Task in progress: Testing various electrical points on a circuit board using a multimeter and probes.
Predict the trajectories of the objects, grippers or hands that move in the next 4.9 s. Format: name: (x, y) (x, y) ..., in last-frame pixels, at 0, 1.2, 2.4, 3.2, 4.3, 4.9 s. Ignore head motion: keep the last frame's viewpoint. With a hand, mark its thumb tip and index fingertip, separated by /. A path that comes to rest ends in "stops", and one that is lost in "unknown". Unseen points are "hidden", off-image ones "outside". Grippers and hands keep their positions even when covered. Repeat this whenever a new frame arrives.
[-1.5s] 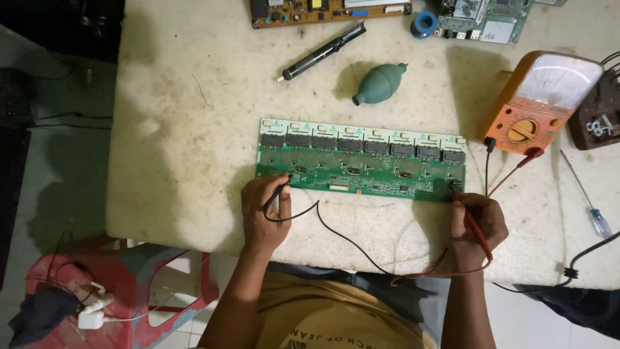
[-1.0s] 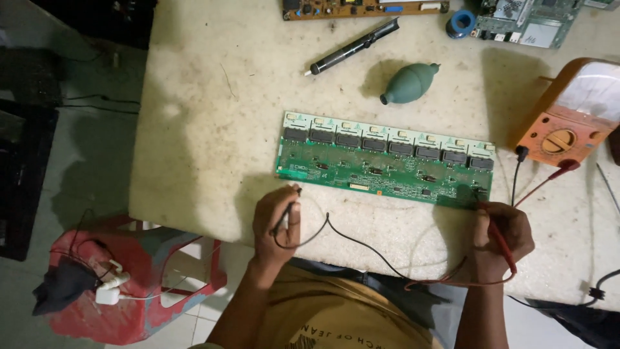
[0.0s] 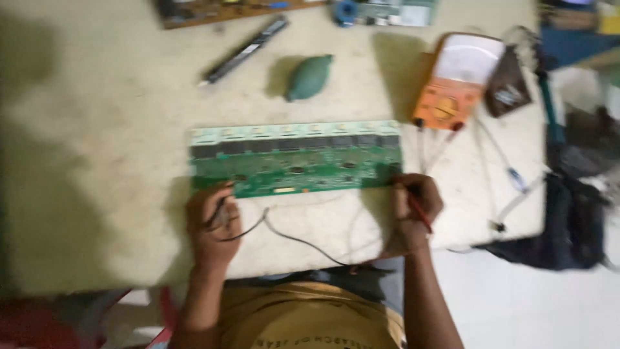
red multimeter probe: (418, 208) (423, 207) (420, 207) (419, 207) (312, 218) (313, 217)
right hand: (400, 182)/(405, 184) (408, 188)/(406, 184) (399, 186)/(404, 185) (398, 183)/(405, 185) (298, 193)/(299, 197) (303, 199)/(302, 200)

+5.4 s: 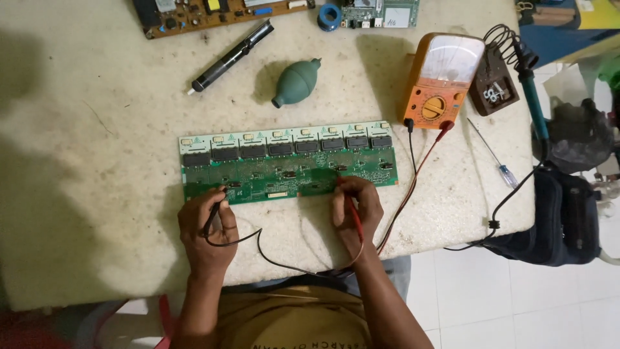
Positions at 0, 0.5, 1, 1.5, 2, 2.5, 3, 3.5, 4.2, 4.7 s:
red multimeter probe: (354, 212) (354, 210) (355, 208) (404, 208) (401, 207) stops
right hand: (339, 185)/(342, 189) (340, 185)/(345, 186) (340, 185)/(346, 186) (394, 188)/(395, 183) (389, 189)/(391, 182) (391, 191)/(389, 184) (393, 198)/(390, 184) stops

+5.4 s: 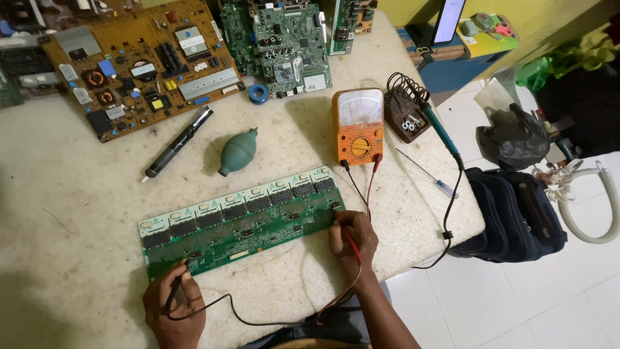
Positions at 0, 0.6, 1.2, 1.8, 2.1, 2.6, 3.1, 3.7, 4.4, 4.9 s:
right hand: (343, 234)/(339, 222) (342, 233)/(339, 220) (343, 226)/(343, 220) (341, 222)/(340, 217) (339, 220)/(339, 217) (341, 222)/(340, 216) (339, 223)/(338, 218) (339, 228)/(340, 217) (339, 220)/(339, 214) (341, 220)/(340, 212)

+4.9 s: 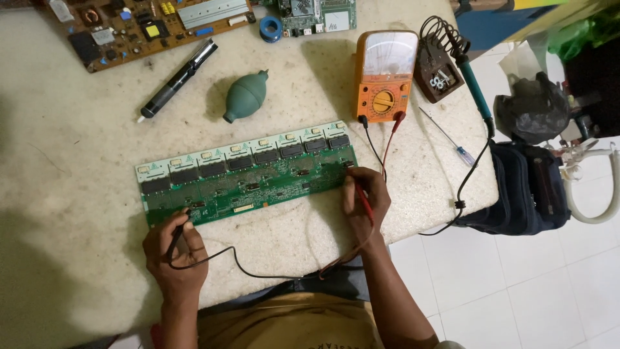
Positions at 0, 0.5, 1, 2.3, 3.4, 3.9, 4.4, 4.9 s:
red multimeter probe: (362, 198) (352, 203) (352, 203) (349, 203) stops
right hand: (352, 181)/(352, 173) (334, 186)/(336, 185) (337, 183)/(339, 184) (330, 184)/(330, 186) (329, 184)/(330, 182) (329, 185)/(328, 182) stops

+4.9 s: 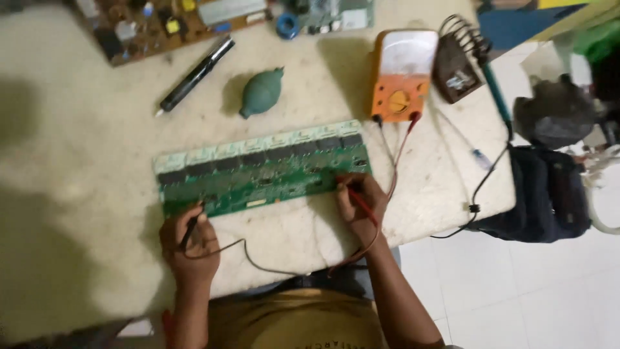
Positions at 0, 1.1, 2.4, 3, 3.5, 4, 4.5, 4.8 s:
red multimeter probe: (359, 202) (337, 207) stops
right hand: (341, 185)/(341, 183) (317, 186)/(322, 186) (325, 190)/(320, 193) (322, 193)/(314, 197) (321, 195)/(323, 189) (322, 193)/(321, 191) stops

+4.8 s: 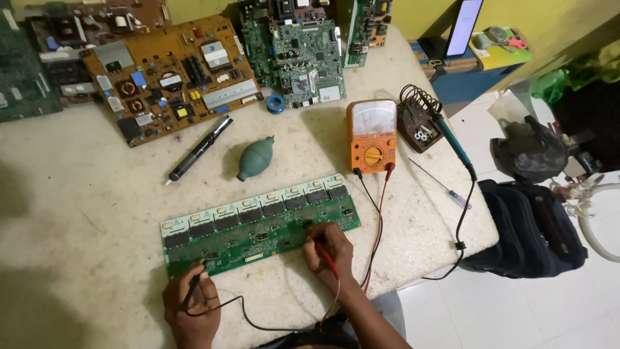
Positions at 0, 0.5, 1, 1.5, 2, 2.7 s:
red multimeter probe: (325, 255) (326, 255) (326, 254) (332, 258) (307, 263) (307, 258)
right hand: (313, 237)/(310, 241) (317, 241)/(311, 242) (311, 240)/(310, 239) (311, 239)/(317, 240) (289, 248)/(294, 247) (287, 244)/(288, 249)

